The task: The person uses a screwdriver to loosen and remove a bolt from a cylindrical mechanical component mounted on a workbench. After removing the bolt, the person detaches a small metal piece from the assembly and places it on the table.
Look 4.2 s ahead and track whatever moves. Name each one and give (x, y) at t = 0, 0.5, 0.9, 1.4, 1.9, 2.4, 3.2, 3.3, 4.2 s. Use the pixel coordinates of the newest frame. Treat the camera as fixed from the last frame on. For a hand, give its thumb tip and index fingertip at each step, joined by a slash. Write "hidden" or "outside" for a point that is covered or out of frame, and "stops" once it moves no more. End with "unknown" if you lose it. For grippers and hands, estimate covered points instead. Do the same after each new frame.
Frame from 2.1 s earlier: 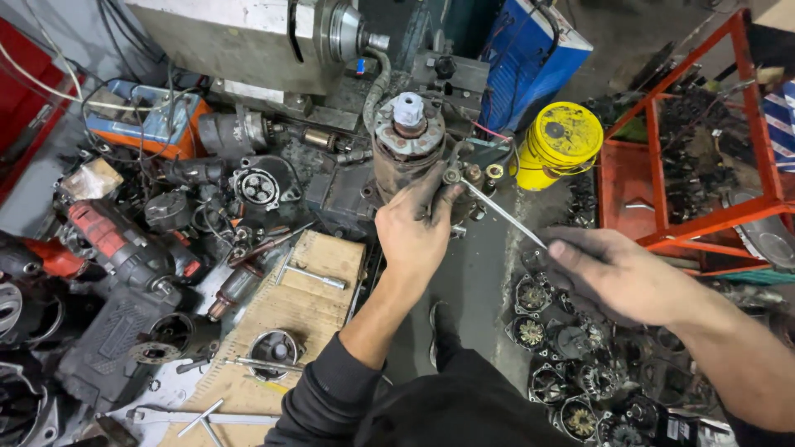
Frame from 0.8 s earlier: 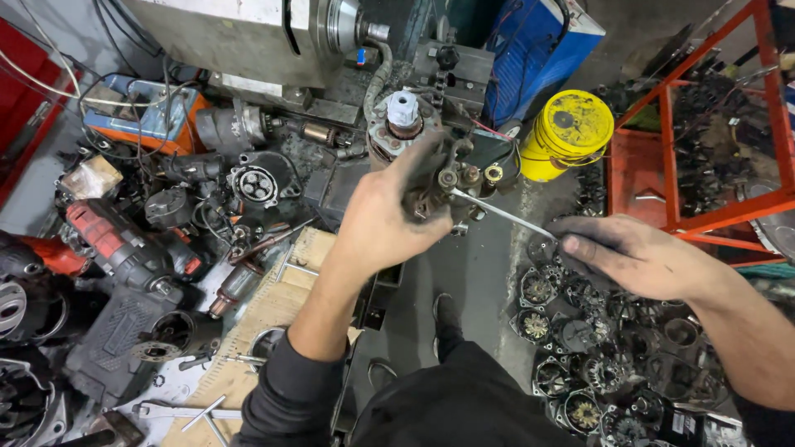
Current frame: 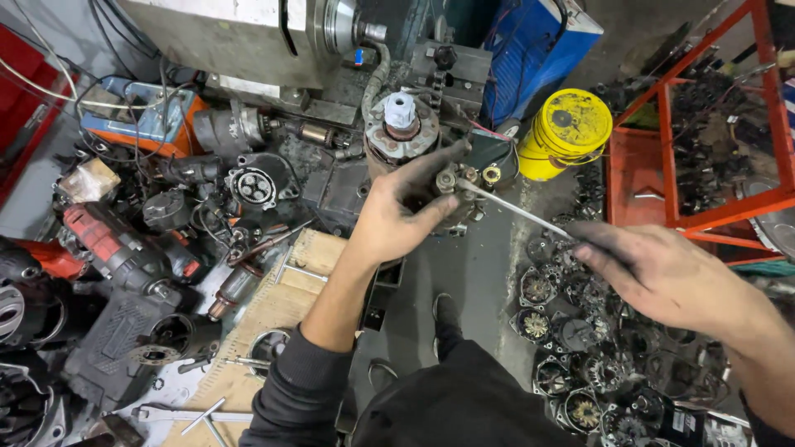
flathead screwdriver with black handle: (551, 228) (527, 243) (527, 243) (511, 241) (514, 249) (525, 237) (527, 243) (524, 246) (508, 257)
left hand: (450, 204)/(458, 148) (455, 197)/(459, 155) (457, 196)/(460, 152) (458, 189)/(457, 152) (455, 192)/(455, 153) (445, 220)/(452, 156) (450, 206)/(450, 159) (450, 203)/(450, 158) (460, 222)/(456, 165)
right hand: (585, 257)/(571, 235) (550, 260)/(544, 282) (549, 255)/(539, 278) (525, 264)/(516, 270) (530, 270)/(523, 273) (547, 253)/(549, 261) (551, 266)/(549, 275) (543, 265)/(546, 281) (533, 281)/(517, 290)

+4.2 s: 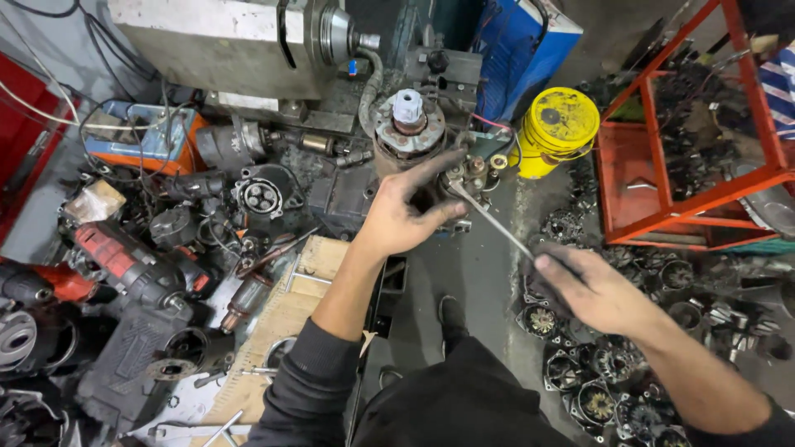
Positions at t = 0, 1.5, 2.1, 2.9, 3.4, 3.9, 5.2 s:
flathead screwdriver with black handle: (517, 245) (521, 241) (499, 264) (498, 263) (490, 254) (492, 261) (512, 242)
left hand: (471, 209)/(464, 155) (473, 196)/(464, 164) (459, 193)/(462, 165) (451, 189)/(455, 171) (453, 199)/(453, 165) (443, 206)/(452, 159) (433, 223)/(463, 174)
right hand: (543, 265)/(528, 276) (539, 273)/(531, 260) (504, 291)/(497, 297) (516, 270)/(504, 290) (497, 282)/(493, 290) (499, 293)/(493, 297) (531, 256)/(525, 275)

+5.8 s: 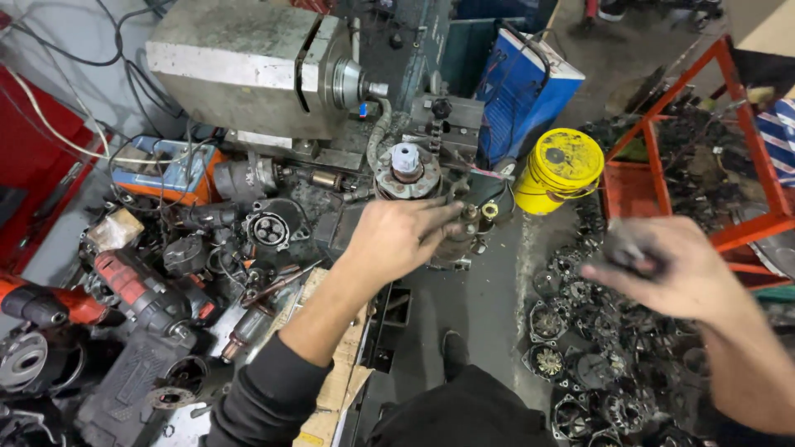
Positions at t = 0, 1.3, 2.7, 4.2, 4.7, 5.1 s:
flathead screwdriver with black handle: (631, 255) (448, 186) (462, 179) (467, 183) (454, 223) (452, 235)
left hand: (446, 228)/(455, 204) (454, 223)/(455, 211) (447, 230)/(456, 206) (428, 220)/(431, 225) (393, 237)/(399, 231) (397, 251)/(404, 254)
right hand: (588, 274)/(612, 267) (468, 201)/(463, 188) (467, 201)/(462, 199) (463, 199)/(455, 196) (467, 228)/(442, 207) (465, 220)/(446, 204)

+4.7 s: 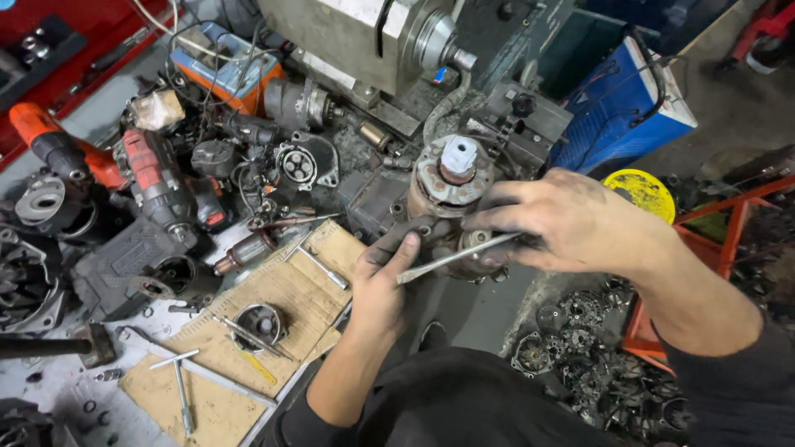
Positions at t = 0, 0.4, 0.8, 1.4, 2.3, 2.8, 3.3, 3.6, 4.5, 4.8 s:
flathead screwdriver with black handle: (484, 246) (478, 254) (507, 203) (505, 207) (556, 200) (557, 205) (569, 186) (584, 206) (590, 206) (585, 216)
small brass nut: (479, 238) (479, 238) (479, 238) (479, 238) (497, 231) (503, 240) (452, 249) (398, 277) (520, 255) (504, 267)
left hand: (415, 231)/(425, 225) (414, 247)/(420, 253) (483, 228)/(457, 227) (488, 231)/(480, 233) (511, 251)/(497, 224) (517, 253)/(506, 226) (469, 263)/(461, 237) (407, 289)/(407, 269) (528, 277)/(515, 243) (512, 286)/(499, 253)
right hand: (495, 257)/(479, 223) (498, 244)/(486, 219) (507, 218)/(498, 205) (505, 218)/(498, 204) (523, 213)/(519, 212) (517, 230)/(511, 218) (527, 221)/(517, 221) (546, 262)/(529, 238) (539, 243)/(533, 227) (540, 248)/(538, 231)

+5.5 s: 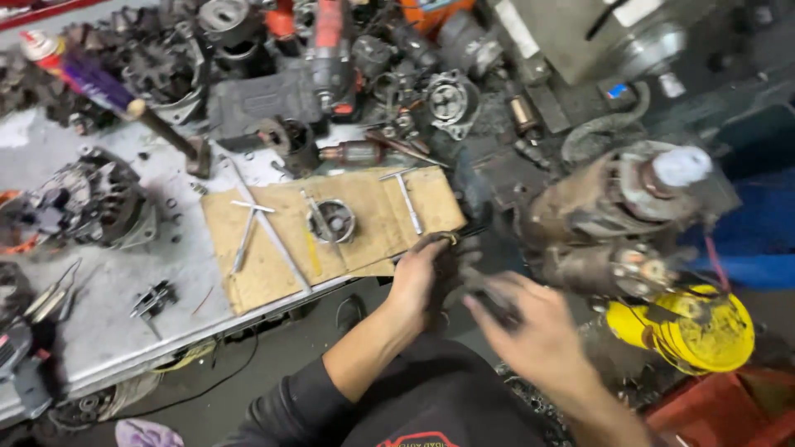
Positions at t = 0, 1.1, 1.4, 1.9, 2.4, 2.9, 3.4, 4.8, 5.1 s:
flathead screwdriver with black handle: (487, 296) (303, 245) (319, 218) (403, 202) (476, 179) (541, 182) (604, 132) stops
small brass nut: (450, 237) (309, 226) (317, 218) (262, 198) (332, 229) (332, 229) hidden hidden hidden
cylindrical starter motor housing: (621, 192) (621, 192) (621, 192) (621, 192) (621, 192) (621, 192) (621, 192) (621, 192) (791, 175)
left hand: (441, 243)/(455, 236) (340, 239)/(344, 234) (340, 225)/(347, 222) (294, 202)/(295, 212) (307, 217)/(300, 221) (408, 225)/(401, 223) outside outside outside
right hand: (476, 306)/(477, 286) (351, 236)/(348, 229) (360, 230)/(356, 223) (426, 234)/(427, 230) (474, 204)/(476, 195) (513, 254)/(514, 223) (676, 360)/(680, 344) outside outside

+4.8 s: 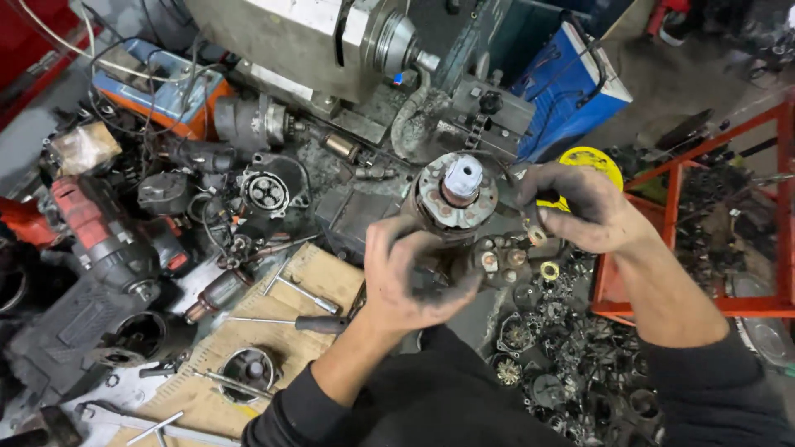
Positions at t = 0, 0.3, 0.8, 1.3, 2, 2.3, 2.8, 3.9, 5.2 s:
cylindrical starter motor housing: (452, 205) (448, 204) (447, 208) (457, 203) (467, 199) (471, 195) (475, 191) (471, 176) (472, 183)
left hand: (479, 271)/(434, 235) (466, 248)/(419, 159) (479, 253)/(450, 156) (494, 232)/(454, 145) (493, 228)/(464, 147) (494, 228)/(472, 142) (498, 223)/(479, 137) (497, 216)/(487, 124) (472, 232)/(493, 148)
right hand: (540, 221)/(522, 200) (528, 216)/(517, 207) (534, 227)/(510, 214) (486, 197)/(460, 153) (524, 195)/(467, 170) (520, 193)/(467, 175) (515, 190)/(473, 170) (524, 215)/(491, 175) (516, 227)/(501, 164)

